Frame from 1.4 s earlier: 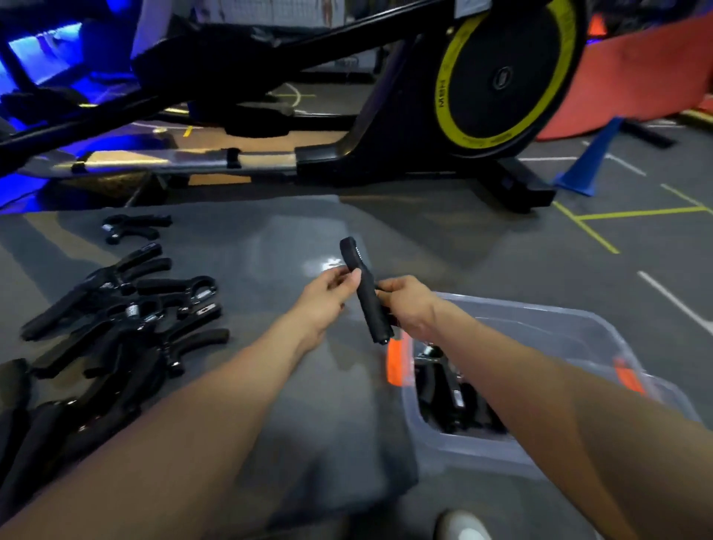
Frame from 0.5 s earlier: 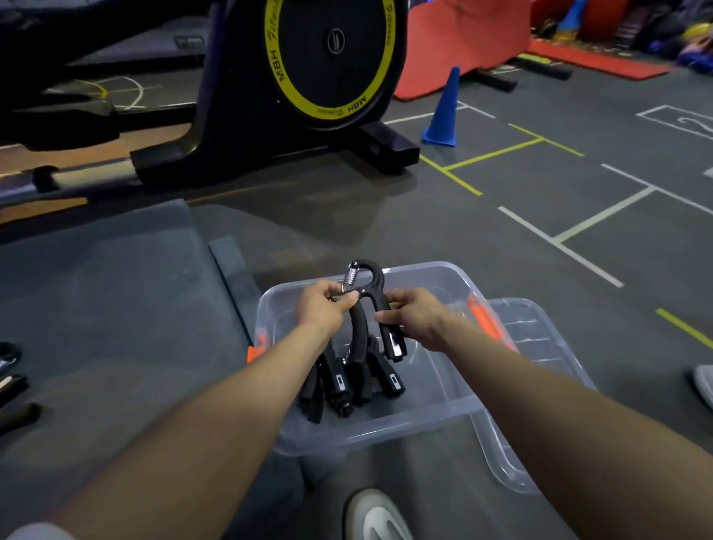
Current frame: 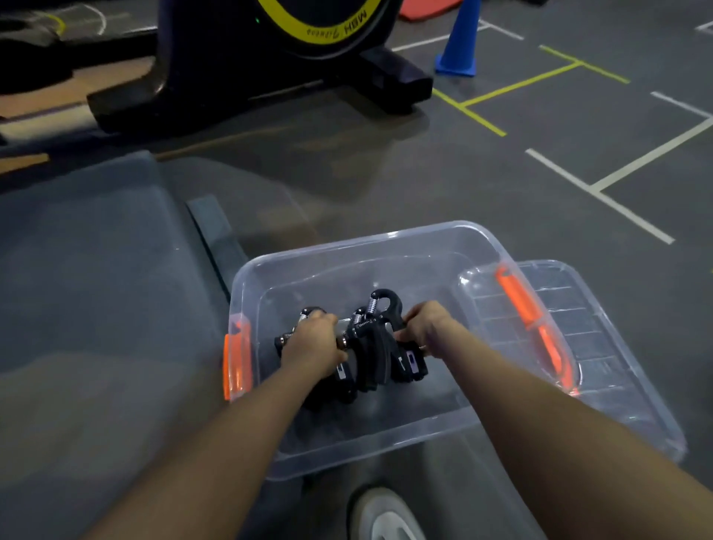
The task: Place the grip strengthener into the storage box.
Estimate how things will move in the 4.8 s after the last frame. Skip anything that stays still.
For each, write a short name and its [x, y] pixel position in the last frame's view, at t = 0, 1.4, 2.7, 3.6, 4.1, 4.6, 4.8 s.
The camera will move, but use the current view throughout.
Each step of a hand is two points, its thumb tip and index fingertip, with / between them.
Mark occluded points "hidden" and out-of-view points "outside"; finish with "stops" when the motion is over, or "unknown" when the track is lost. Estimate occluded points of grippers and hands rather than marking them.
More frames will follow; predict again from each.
left hand: [345, 354]/[335, 321] outside outside outside outside outside outside
right hand: [394, 337]/[401, 323] outside outside [14, 280]/[17, 287] outside outside outside

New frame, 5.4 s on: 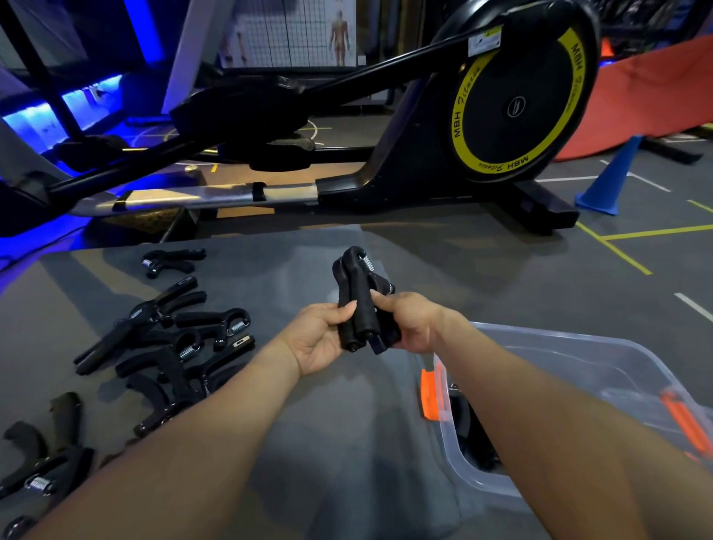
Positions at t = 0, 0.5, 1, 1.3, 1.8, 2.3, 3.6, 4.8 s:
black grip strengthener: [346, 303] [369, 322] [443, 336] [451, 309] [449, 332] [584, 347] [574, 431] hidden
black grip strengthener: [365, 296] [382, 314] [457, 329] [469, 316] [467, 327] [595, 343] [572, 427] hidden
left hand: [358, 307]/[378, 303] [377, 315]/[373, 318] [433, 323]/[432, 317] [481, 297]/[487, 316] [461, 303]/[465, 316] [588, 330]/[602, 350] [550, 445]/[531, 393] [189, 372]/[177, 357]
right hand: [366, 293]/[355, 304] [383, 308]/[378, 319] [455, 321]/[461, 332] [466, 342]/[473, 324] [485, 320]/[479, 336] [593, 355]/[595, 354] [592, 423]/[577, 416] [230, 340]/[244, 328]

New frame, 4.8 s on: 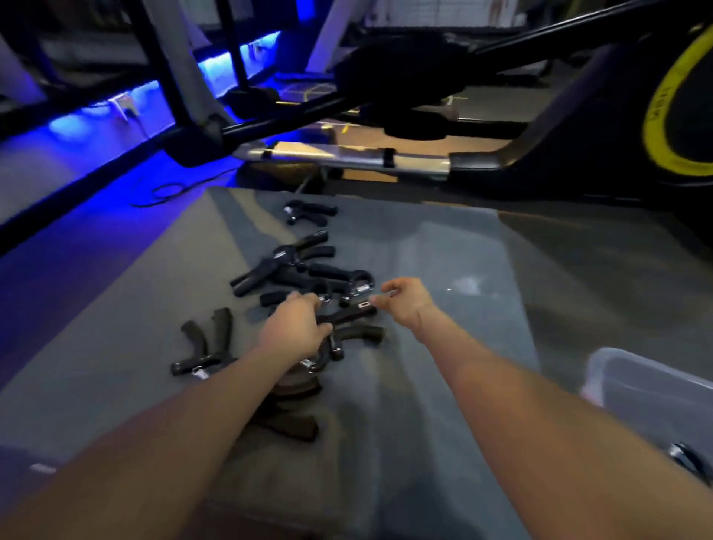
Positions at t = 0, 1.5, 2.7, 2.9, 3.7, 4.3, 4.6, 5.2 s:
black grip strengthener: [343, 331] [593, 333] outside outside hidden hidden hidden hidden
black grip strengthener: hidden hidden hidden hidden [227, 397] [192, 428] [192, 430] [193, 412]
left hand: [330, 323]/[318, 305] [536, 345]/[521, 323] [697, 531]/[691, 482] [698, 531]/[691, 481] [377, 350]/[369, 322] [242, 415]/[234, 385] [238, 412]/[230, 395] [227, 378]/[210, 373]
right hand: [367, 302]/[378, 294] [627, 356]/[630, 351] outside outside [437, 330]/[447, 315] [281, 415]/[289, 378] [278, 408]/[287, 382] [294, 411]/[293, 391]

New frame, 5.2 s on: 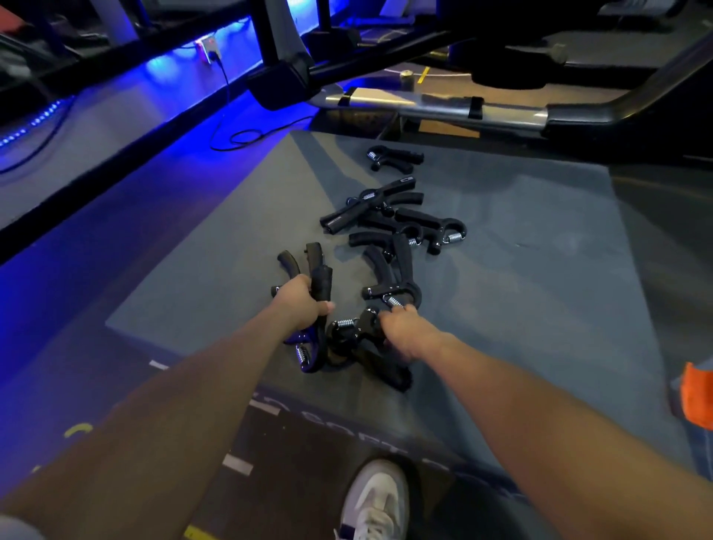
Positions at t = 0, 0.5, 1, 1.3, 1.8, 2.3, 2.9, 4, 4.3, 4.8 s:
black grip strengthener: [313, 323] [493, 321] [543, 294] [601, 315] [606, 324] [678, 271] outside outside outside outside
black grip strengthener: [370, 345] [537, 312] [630, 335] [602, 345] [578, 340] [709, 278] outside outside outside outside
left hand: [334, 301]/[317, 295] [487, 285]/[449, 255] [499, 270]/[489, 273] [556, 300]/[575, 314] [572, 320]/[582, 324] [620, 277]/[649, 278] outside outside outside outside
right hand: [392, 343]/[388, 326] [563, 308]/[560, 301] [611, 354]/[613, 350] [582, 347]/[582, 346] [572, 340]/[577, 345] [648, 277]/[646, 278] outside outside outside outside

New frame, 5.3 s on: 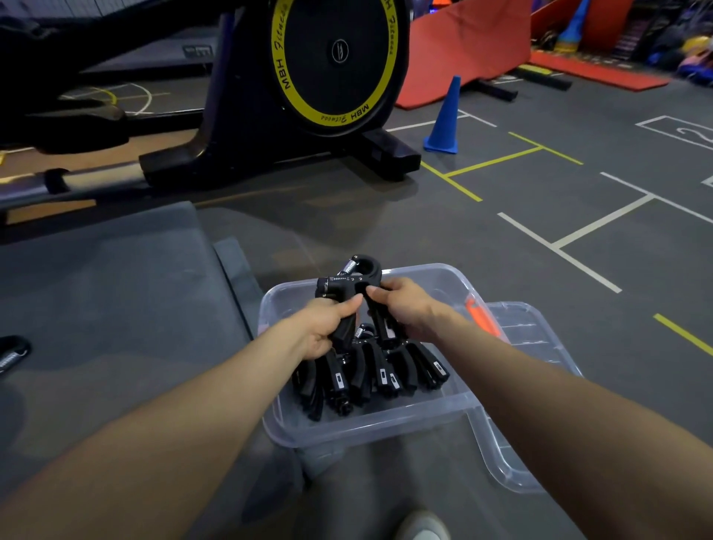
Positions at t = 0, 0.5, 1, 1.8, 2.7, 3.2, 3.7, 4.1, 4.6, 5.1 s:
black grip strengthener: [354, 301] [351, 319] [319, 364] [323, 371] stops
black grip strengthener: [361, 296] [358, 313] [323, 356] [325, 362] stops
black grip strengthener: outside outside outside outside outside outside outside [110, 278] [371, 319] [368, 351]
left hand: [363, 299]/[366, 307] [351, 317]/[361, 321] [262, 341]/[269, 311] [254, 331]/[255, 310] outside outside outside [79, 286]/[95, 287] [338, 322]/[332, 298] [337, 360]/[327, 335]
right hand: [369, 289]/[359, 297] [364, 324]/[357, 316] [322, 355]/[328, 351] [300, 328]/[308, 307] outside outside outside [147, 294]/[143, 277] [383, 320]/[393, 325] [377, 347]/[380, 345]

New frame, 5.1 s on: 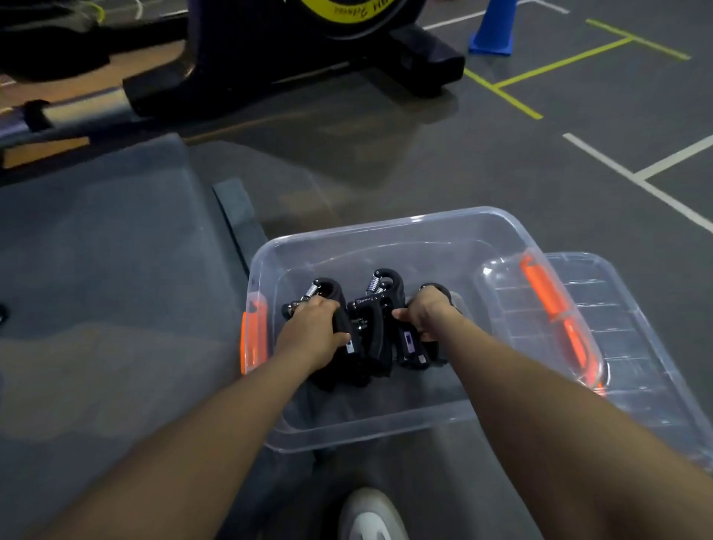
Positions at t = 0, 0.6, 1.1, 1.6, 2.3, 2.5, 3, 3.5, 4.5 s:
black grip strengthener: [388, 317] [387, 322] hidden hidden hidden hidden hidden [385, 336] [385, 336]
black grip strengthener: outside outside outside outside outside outside [129, 265] [378, 294] [384, 318]
left hand: [348, 332]/[337, 300] [338, 325]/[331, 294] [32, 348]/[34, 316] outside outside outside outside/[11, 296] [322, 291]/[318, 273] [337, 319]/[329, 291]
right hand: [400, 313]/[403, 310] [395, 306]/[397, 301] [78, 301]/[101, 271] outside outside outside [97, 310]/[83, 296] [393, 300]/[401, 291] [380, 298]/[379, 287]

